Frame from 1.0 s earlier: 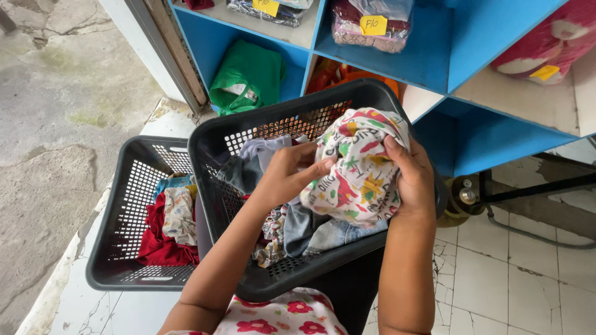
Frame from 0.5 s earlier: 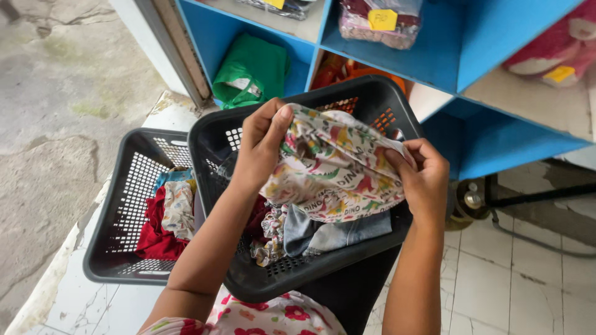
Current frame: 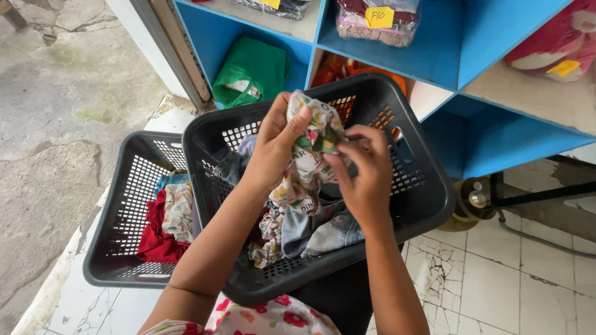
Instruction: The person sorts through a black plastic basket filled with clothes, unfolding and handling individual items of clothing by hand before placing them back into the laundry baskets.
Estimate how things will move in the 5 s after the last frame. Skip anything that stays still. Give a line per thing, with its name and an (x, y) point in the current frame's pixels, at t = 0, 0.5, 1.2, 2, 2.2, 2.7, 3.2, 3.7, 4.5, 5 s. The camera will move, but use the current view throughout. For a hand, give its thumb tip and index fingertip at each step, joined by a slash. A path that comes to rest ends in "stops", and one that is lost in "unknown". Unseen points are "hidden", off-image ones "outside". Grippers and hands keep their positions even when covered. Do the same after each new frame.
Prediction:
white dinosaur-print shirt with green collar: (307, 154) (292, 154) (289, 150) (305, 142) (304, 142) (304, 139) (295, 148) (303, 146) (286, 138) (281, 139)
left hand: (303, 107)/(306, 108) (280, 101)/(275, 95) (278, 98)/(291, 107) (282, 109)/(263, 85) (282, 103)/(260, 69) (283, 112)/(268, 83) (291, 117)/(280, 88) (287, 115)/(278, 87) (282, 107)/(262, 72) (271, 108)/(256, 77)
right hand: (327, 154)/(339, 144) (335, 164)/(346, 149) (298, 149)/(292, 148) (367, 143)/(370, 141) (362, 146)/(363, 141) (425, 153)/(452, 153) (336, 151)/(341, 150) (373, 139)/(369, 149) (324, 157)/(330, 151) (337, 142)/(345, 139)

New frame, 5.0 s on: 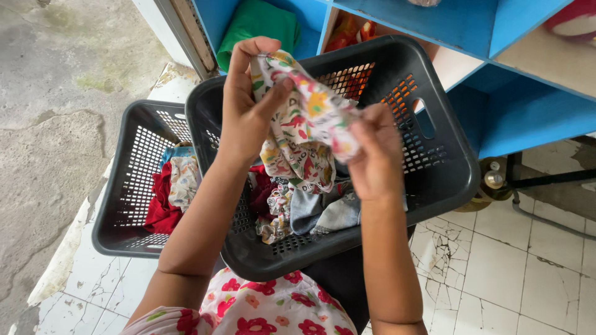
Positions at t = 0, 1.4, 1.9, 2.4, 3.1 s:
white dinosaur-print shirt with green collar: (300, 119) (367, 119) (321, 120) (288, 129) (190, 95)
left hand: (290, 83)/(274, 47) (300, 116)/(282, 119) (277, 114)/(249, 84) (285, 121)/(267, 82) (144, 158)/(121, 117)
right hand: (360, 123)/(370, 120) (475, 129)/(485, 125) (409, 110)/(417, 101) (270, 167)/(317, 83) (228, 133)/(228, 101)

